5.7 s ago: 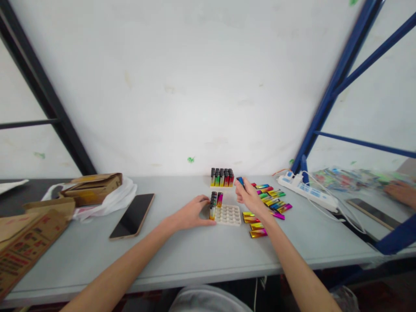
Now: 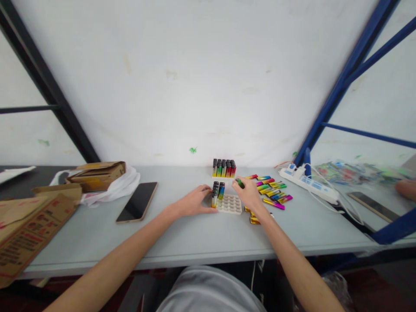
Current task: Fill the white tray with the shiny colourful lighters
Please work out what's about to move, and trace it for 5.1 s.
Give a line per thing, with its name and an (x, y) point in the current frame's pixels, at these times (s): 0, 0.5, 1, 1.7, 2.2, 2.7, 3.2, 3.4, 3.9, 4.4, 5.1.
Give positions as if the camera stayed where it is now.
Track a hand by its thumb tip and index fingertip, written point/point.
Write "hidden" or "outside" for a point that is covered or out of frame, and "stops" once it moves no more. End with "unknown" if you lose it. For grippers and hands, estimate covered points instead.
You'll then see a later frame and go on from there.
green and gold lighter: (240, 184) (229, 196) (221, 196) (221, 195) (221, 195) (221, 195) (221, 195) (221, 195) (221, 195) (221, 195) hidden
red and gold lighter: (254, 209) (254, 209) (254, 209) (254, 209) (250, 195) (246, 181) (238, 183) (237, 185) (240, 183) (230, 200) (220, 198)
right hand: (233, 182)/(238, 190) (223, 188)/(232, 196) (220, 194)/(223, 200) (255, 206)/(256, 203) (252, 197)/(253, 198) (243, 172)/(245, 180) (229, 178)/(237, 190) (229, 183)/(238, 192) (231, 180)/(238, 190) (223, 196)/(231, 203) (231, 205)/(234, 205)

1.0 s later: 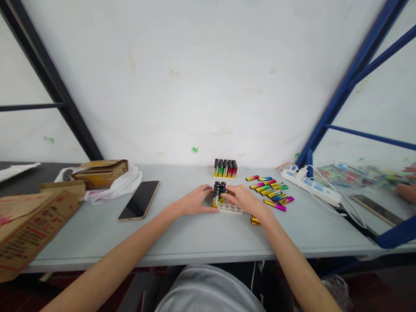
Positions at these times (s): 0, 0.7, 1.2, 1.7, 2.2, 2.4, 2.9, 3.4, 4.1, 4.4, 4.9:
red and gold lighter: (256, 209) (256, 209) (252, 194) (248, 180) (240, 182) (239, 184) (242, 182) (232, 200) (222, 197) stops
magenta and gold lighter: (256, 222) (256, 222) (256, 222) (256, 222) (256, 222) (256, 222) (256, 222) (256, 222) (256, 222) (265, 222) (255, 197)
orange and gold lighter: (263, 215) (263, 215) (263, 215) (263, 215) (263, 215) (263, 215) (263, 215) (263, 215) (263, 215) (264, 216) (261, 196)
right hand: (221, 194)/(225, 200) (257, 206)/(258, 203) (253, 198)/(255, 198) (245, 172)/(247, 179) (231, 178)/(238, 190) (231, 182)/(240, 192) (233, 180)/(240, 190) (225, 195)/(232, 203) (233, 205)/(236, 205) (269, 224)/(261, 214) (260, 196)/(262, 192)

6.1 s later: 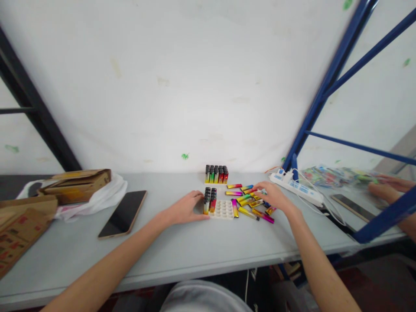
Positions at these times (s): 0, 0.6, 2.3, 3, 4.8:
magenta and gold lighter: (252, 191) (234, 186) hidden (213, 207) (213, 207)
right hand: (254, 191)/(252, 190) (236, 187)/(236, 187) unknown

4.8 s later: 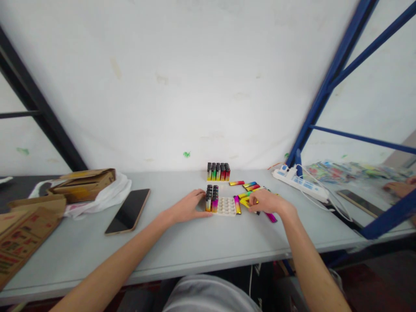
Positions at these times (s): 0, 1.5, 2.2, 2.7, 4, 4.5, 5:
silver and gold lighter: (249, 206) (231, 191) (227, 189) (222, 195) stops
magenta and gold lighter: (270, 215) (270, 215) (270, 215) (270, 215) (270, 215) (271, 216) (276, 222)
right hand: (251, 210)/(253, 209) (228, 182)/(232, 195) (224, 179)/(224, 193) (221, 190)/(221, 188) (249, 189)/(245, 187) (252, 190)/(246, 187) (253, 193)/(244, 186)

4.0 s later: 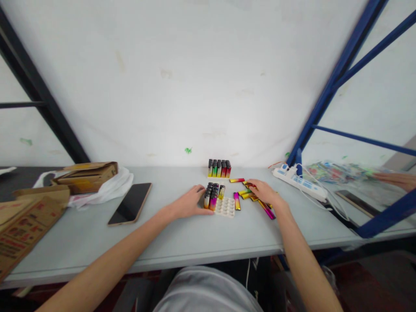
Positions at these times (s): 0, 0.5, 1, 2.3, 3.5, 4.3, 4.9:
blue and gold lighter: hidden (247, 186) (245, 186) (246, 180) (236, 183) (232, 185) (224, 196)
magenta and gold lighter: (268, 211) (270, 213) (276, 218) stops
right hand: (249, 187)/(245, 185) (252, 188)/(247, 185) (253, 191)/(245, 184) (248, 182)/(247, 183) (235, 172)/(237, 189) (229, 172)/(226, 189) (220, 186)/(225, 192)

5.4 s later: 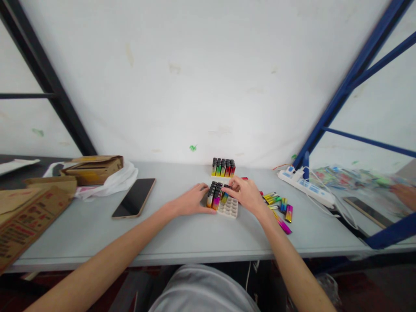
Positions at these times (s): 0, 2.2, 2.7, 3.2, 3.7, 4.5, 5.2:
green and gold lighter: hidden (246, 193) (245, 180) (241, 178) (241, 181) (234, 198) (224, 199)
right hand: (221, 189)/(229, 189) (242, 196)/(242, 194) (241, 180)/(241, 179) (238, 171)/(236, 181) (233, 178)/(239, 189) (225, 188)/(223, 190) (227, 188)/(228, 189)

